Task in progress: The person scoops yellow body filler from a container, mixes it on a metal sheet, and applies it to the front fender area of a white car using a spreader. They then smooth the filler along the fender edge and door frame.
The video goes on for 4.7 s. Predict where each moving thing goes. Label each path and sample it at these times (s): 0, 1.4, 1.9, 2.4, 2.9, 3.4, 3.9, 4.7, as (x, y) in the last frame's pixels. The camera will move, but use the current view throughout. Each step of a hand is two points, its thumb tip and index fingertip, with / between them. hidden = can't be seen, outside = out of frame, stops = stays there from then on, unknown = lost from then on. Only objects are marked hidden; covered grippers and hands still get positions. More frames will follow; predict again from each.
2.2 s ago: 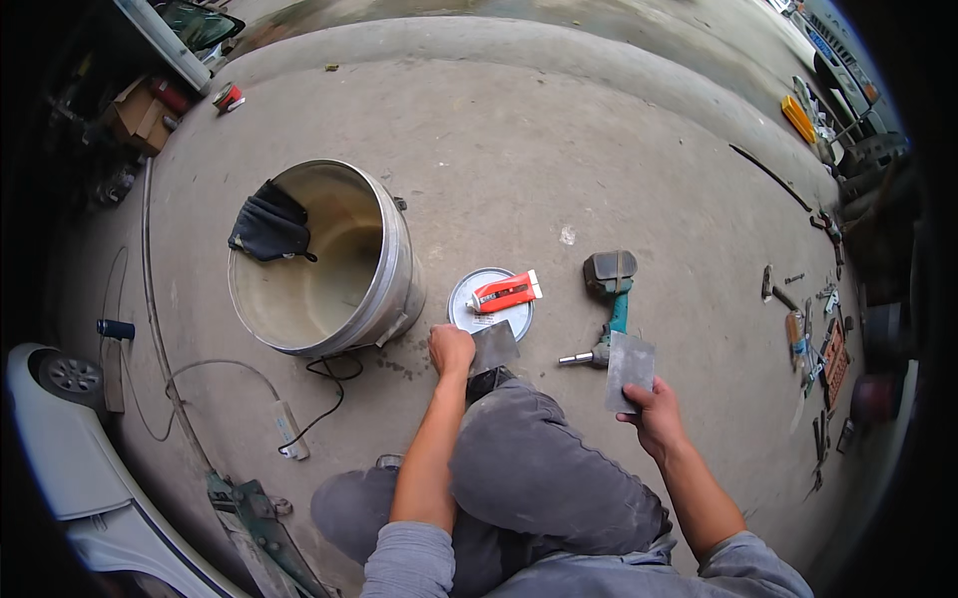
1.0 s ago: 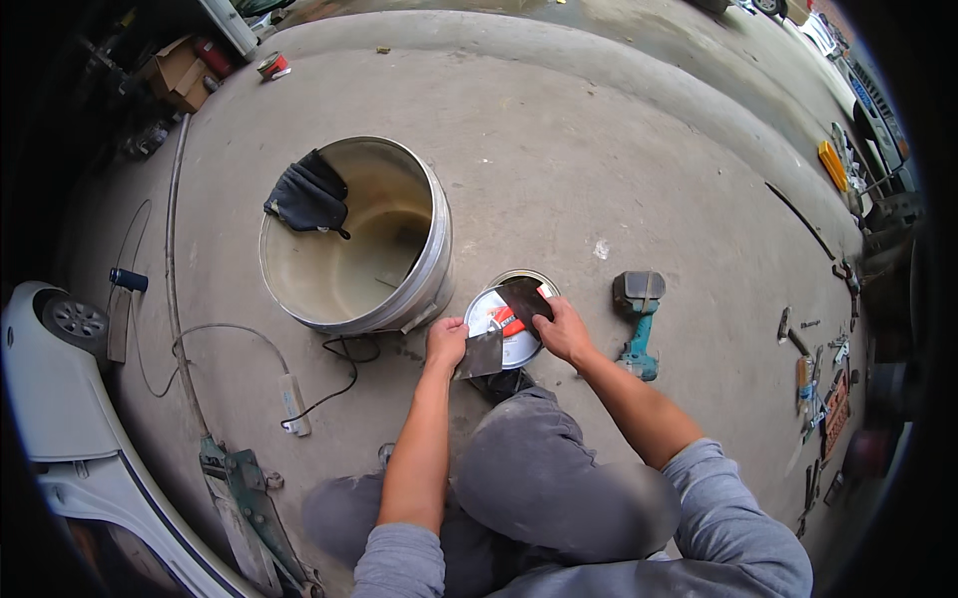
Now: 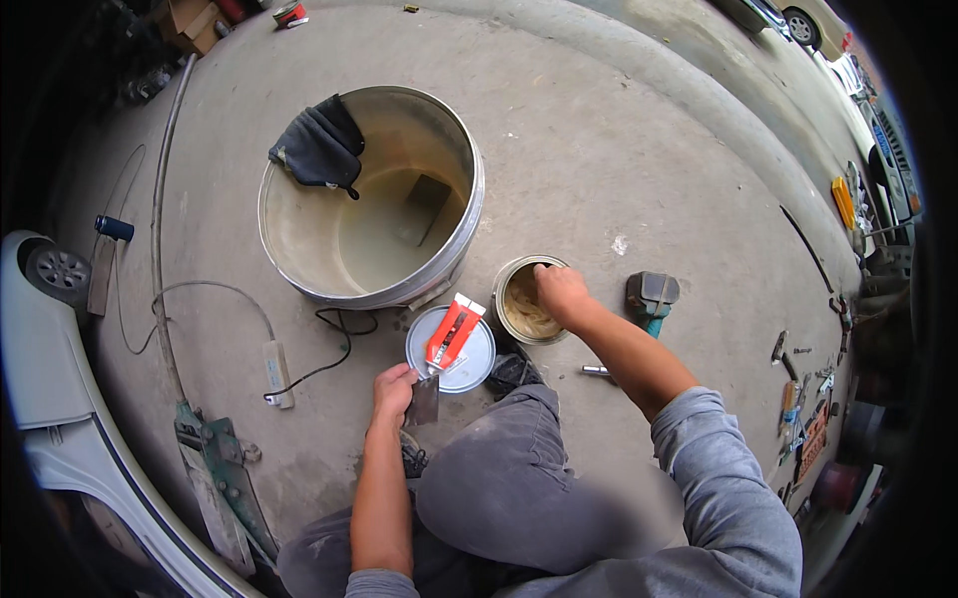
metal mixing sheet: (424, 401) (456, 376) (516, 336) (488, 310) (433, 483) (372, 470) (364, 457) (373, 455)
dark metal spreader: (539, 278) (591, 299) (648, 292) (665, 293) (579, 434) (459, 363) (506, 340) (500, 409)
round white can lid: (451, 348) (490, 325) (531, 294) (536, 347) stops
red hardener tube: (454, 332) (497, 307) (543, 277) (540, 309) stops
left hand: (416, 371)/(413, 366) (456, 347)/(457, 344) (495, 314)/(487, 317) (469, 312)/(478, 297) (408, 472)/(430, 425) (340, 483)/(346, 421) (319, 474)/(326, 426) (328, 469)/(330, 420)
right hand: (545, 283)/(546, 282) (596, 306)/(589, 292) (658, 310)/(654, 288) (702, 319)/(701, 306) (661, 405)/(632, 430) (536, 387)/(486, 376) (516, 376)/(494, 340) (521, 439)/(492, 417)

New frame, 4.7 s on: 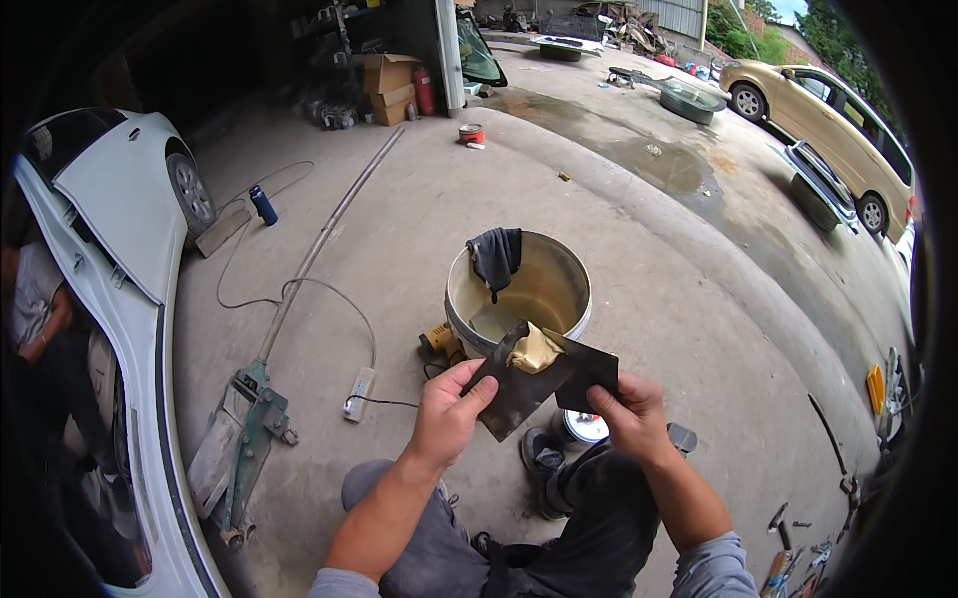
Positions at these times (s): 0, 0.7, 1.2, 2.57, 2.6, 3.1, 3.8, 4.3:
metal mixing sheet: (518, 383) (506, 375) (569, 402) (543, 385) (535, 381) (511, 365) (553, 387) (553, 384)
dark metal spreader: (587, 374) (586, 379) (642, 411) (603, 423) (600, 420) (609, 385) (616, 425) (637, 400)
left hand: (493, 379)/(504, 360) (477, 372)/(489, 353) (541, 397)/(559, 380) (507, 382)/(524, 361) (502, 379)/(518, 358) (485, 364)/(499, 345) (519, 388)/(534, 365) (526, 384)/(540, 366)
right hand: (591, 392)/(581, 380) (594, 391)/(586, 377) (631, 377)/(574, 360) (579, 376)/(565, 381) (584, 369)/(569, 377) (628, 347)/(612, 359) (589, 380)/(564, 386) (607, 373)/(580, 384)

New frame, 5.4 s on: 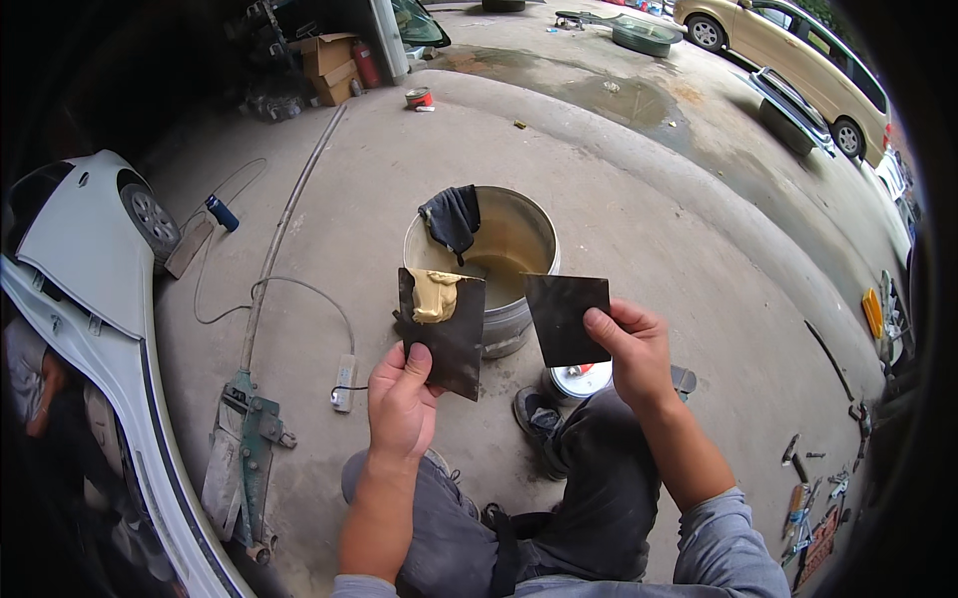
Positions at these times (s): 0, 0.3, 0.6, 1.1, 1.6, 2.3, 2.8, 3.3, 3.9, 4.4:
metal mixing sheet: (443, 332) (543, 366) (471, 333) (461, 327) (434, 317) (457, 331) (458, 331) (455, 330) (336, 417) (342, 554)
dark metal spreader: (567, 318) (501, 294) (439, 298) (420, 300) (384, 296) (414, 292) (416, 293) (410, 292) (291, 409) (296, 517)
red hardener tube: (582, 368) (582, 368) (582, 368) (580, 357) (528, 345) (522, 359) (528, 355) (540, 349) (580, 379) hidden
left hand: (421, 346)/(441, 332) (507, 369)/(525, 359) (445, 340)/(463, 338) (436, 339)/(453, 333) (406, 330)/(422, 333) (440, 345)/(440, 348) (443, 347)/(439, 348) (435, 347)/(433, 344) (321, 444)/(334, 431) (342, 574)/(349, 555)
right hand: (591, 317)/(578, 310) (549, 296)/(529, 307) (595, 354)/(581, 336) (590, 361)/(587, 356) (534, 320)/(527, 326) (515, 338)/(515, 346) (520, 339)/(522, 343) (528, 330)/(533, 332) (581, 361)/(582, 365) (363, 458)/(354, 475)

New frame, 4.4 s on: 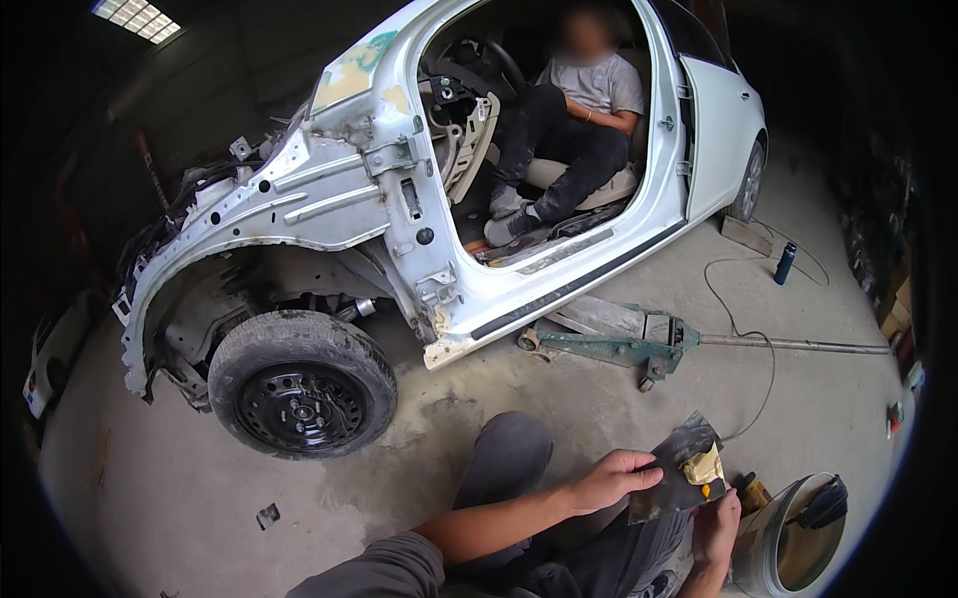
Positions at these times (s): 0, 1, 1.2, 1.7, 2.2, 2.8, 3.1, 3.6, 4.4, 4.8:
metal mixing sheet: (677, 475) (538, 369) (518, 363) (526, 355) (527, 370) (542, 365) (534, 356) (528, 369) (538, 354) (536, 370)
dark metal spreader: (693, 437) (606, 358) (551, 351) (542, 379) (579, 372) (581, 356) (538, 382) (580, 375) (540, 374) (590, 358)
left hand: (660, 475)/(669, 479) (509, 353)/(527, 355) (496, 356)/(506, 369) (502, 361)/(513, 355) (498, 362)/(511, 363) (522, 372)/(525, 365) (513, 366)/(515, 358) (496, 360)/(509, 376) (515, 367)/(517, 358) (502, 362)/(514, 367)
right hand: (735, 487)/(712, 478) (609, 360)/(612, 358) (566, 373)/(555, 350) (561, 402)/(545, 377) (582, 373)/(576, 362) (575, 376)/(576, 351) (552, 396)/(544, 375) (580, 376)/(575, 366) (549, 394)/(544, 374) (589, 358)/(584, 341)

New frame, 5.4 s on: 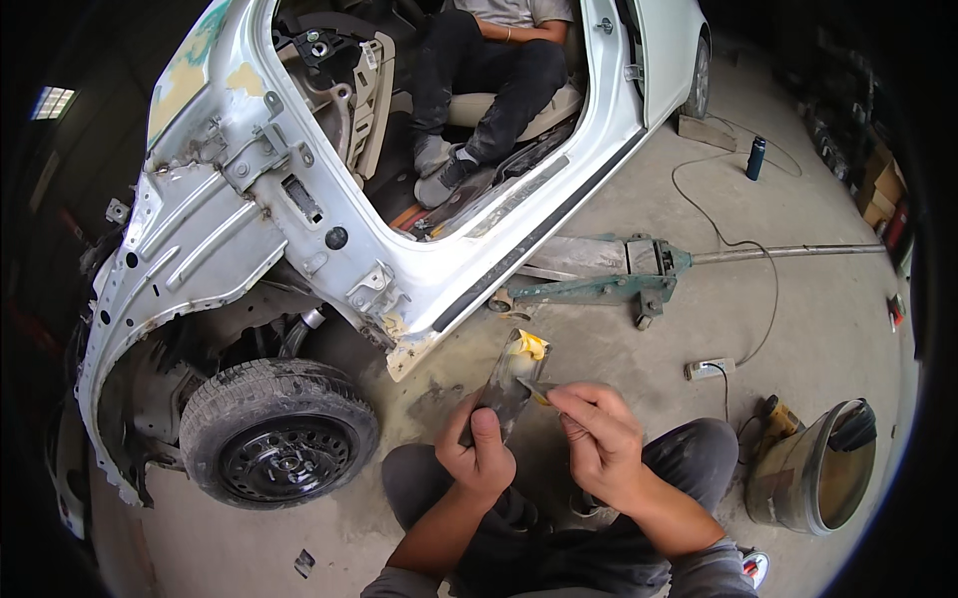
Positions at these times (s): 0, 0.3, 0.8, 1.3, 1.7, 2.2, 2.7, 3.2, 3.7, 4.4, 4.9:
metal mixing sheet: (510, 383) (516, 379) (511, 407) (508, 389) (500, 386) (498, 397) (495, 385) (508, 395) (517, 395) (517, 403) (512, 387)
dark metal spreader: (540, 395) (527, 410) (584, 391) (539, 412) (516, 427) (580, 386) (520, 428) (581, 375) (560, 374) (587, 392) (535, 406)
left hand: (484, 410)/(485, 383) (486, 416)/(490, 391) (464, 415)/(482, 397) (480, 422)/(481, 397) (471, 422)/(470, 396) (460, 415)/(473, 399) (466, 422)/(465, 393) (464, 405)/(484, 417) (492, 418)/(491, 396) (470, 405)/(491, 414) (488, 412)/(485, 389)
right hand: (562, 422)/(550, 401) (540, 438)/(525, 417) (587, 400)/(573, 379) (558, 429)/(547, 409) (541, 443)/(525, 424) (589, 394)/(577, 375) (537, 442)/(524, 423) (590, 395)/(575, 374) (573, 414)/(566, 381) (585, 396)/(569, 375) (556, 432)/(545, 407)

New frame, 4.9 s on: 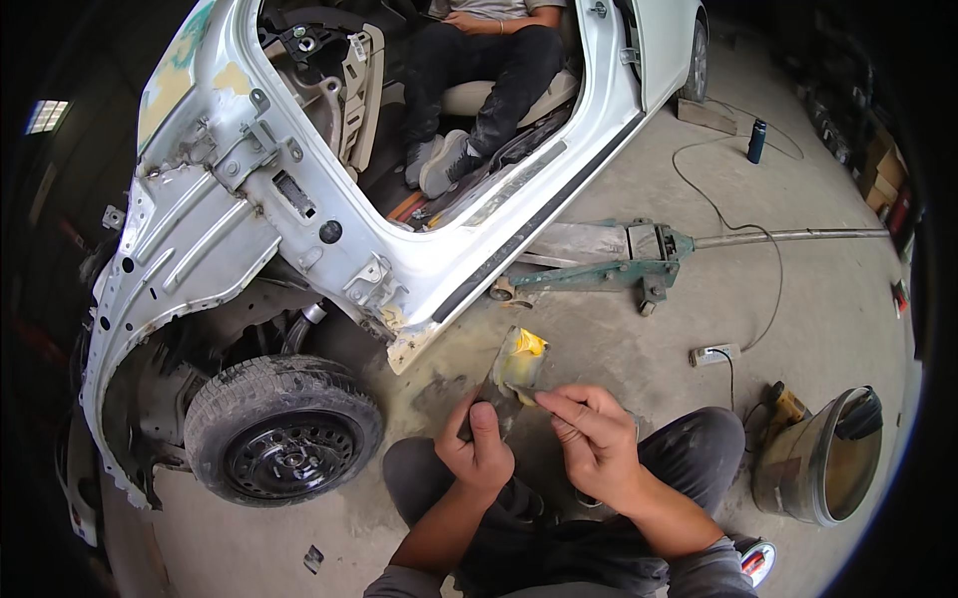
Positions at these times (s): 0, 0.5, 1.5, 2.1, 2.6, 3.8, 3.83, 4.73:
metal mixing sheet: (509, 378) (494, 376) (490, 380) (512, 385) (512, 401) (487, 382) stops
dark metal spreader: (533, 398) (520, 414) (533, 414) (575, 369) (534, 375) (515, 403) (529, 390) (588, 369)
left hand: (485, 405)/(482, 381) (464, 412)/(466, 383) (452, 422)/(459, 385) (478, 414)/(486, 388) (487, 433)/(488, 401) (456, 416)/(461, 391) (459, 419)/(463, 394) (444, 407)/(466, 405)
right hand: (556, 424)/(543, 399) (543, 434)/(526, 412) (556, 430)/(537, 409) (577, 389)/(569, 358) (548, 409)/(538, 378) (541, 422)/(526, 403) (546, 415)/(534, 393) (590, 381)/(578, 360)

